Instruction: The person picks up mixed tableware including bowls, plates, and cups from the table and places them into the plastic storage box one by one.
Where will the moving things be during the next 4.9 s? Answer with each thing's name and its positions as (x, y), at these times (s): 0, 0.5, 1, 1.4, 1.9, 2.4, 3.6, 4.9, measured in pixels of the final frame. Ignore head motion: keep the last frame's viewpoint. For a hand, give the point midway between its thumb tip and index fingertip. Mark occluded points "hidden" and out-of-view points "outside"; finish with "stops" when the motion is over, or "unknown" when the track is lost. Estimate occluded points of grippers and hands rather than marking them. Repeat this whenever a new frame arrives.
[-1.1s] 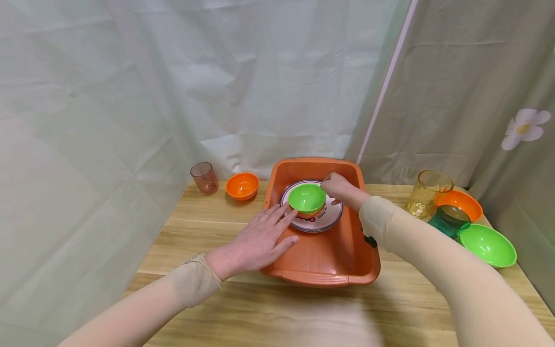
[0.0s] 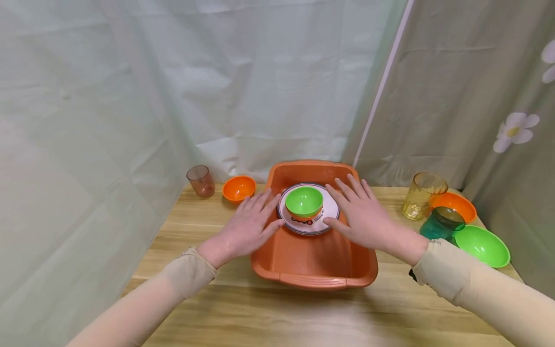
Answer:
left hand: (272, 208) (276, 215) (270, 209) (246, 195) (218, 190) (210, 191) (216, 194) (215, 197)
right hand: (316, 203) (322, 228) (315, 226) (300, 221) (283, 217) (265, 214) (248, 203) unknown

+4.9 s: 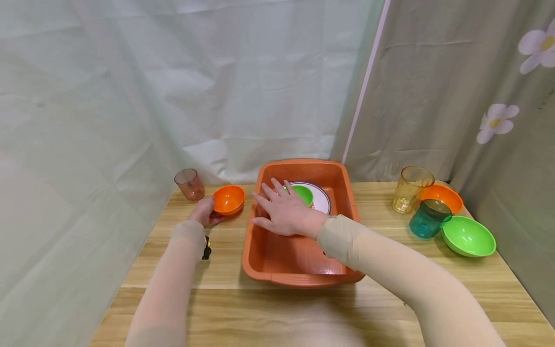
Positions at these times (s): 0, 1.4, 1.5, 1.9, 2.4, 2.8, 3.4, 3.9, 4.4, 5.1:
small orange plastic bowl: (228, 200) (221, 193) (221, 192) (229, 190) (244, 193) (262, 203) (285, 215) (288, 215) (295, 215) (296, 215)
left hand: (205, 199) (199, 186) (201, 184) (209, 180) (226, 181) (245, 188) (267, 201) (271, 201) (277, 200) (277, 201)

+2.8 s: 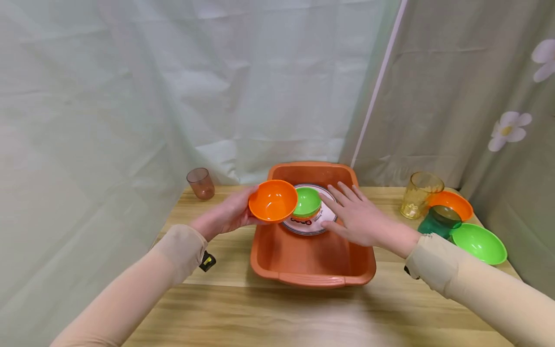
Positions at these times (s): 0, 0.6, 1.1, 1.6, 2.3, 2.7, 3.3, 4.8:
small orange plastic bowl: (273, 201) (295, 214) (298, 215) (305, 215) (306, 215) (307, 216) (307, 214) (305, 189)
left hand: (255, 188) (276, 201) (280, 201) (286, 200) (286, 201) (287, 204) (285, 206) (280, 220)
right hand: (310, 208) (326, 220) (322, 206) (311, 205) (308, 205) (307, 206) (306, 201) (307, 179)

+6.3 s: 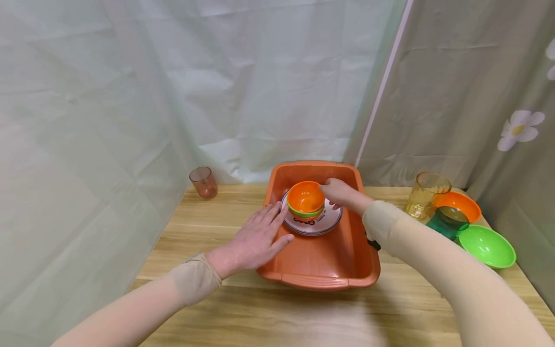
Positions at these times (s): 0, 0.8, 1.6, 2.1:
right hand: (313, 185) (317, 197) unknown

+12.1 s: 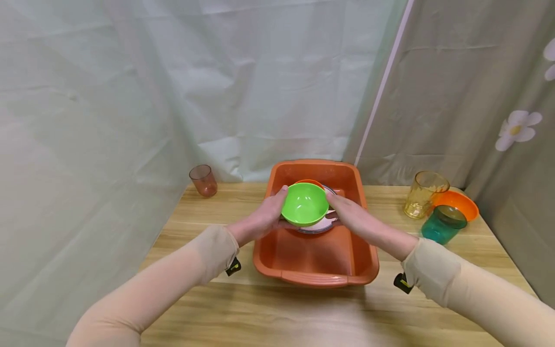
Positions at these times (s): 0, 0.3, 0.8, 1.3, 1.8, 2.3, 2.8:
small green plastic bowl: (304, 204) (302, 198) (299, 187) (305, 184) (306, 189) (306, 191) (304, 194)
left hand: (285, 190) (281, 187) (280, 175) (283, 174) (285, 181) (284, 184) (277, 176)
right hand: (315, 197) (317, 199) (322, 211) unknown

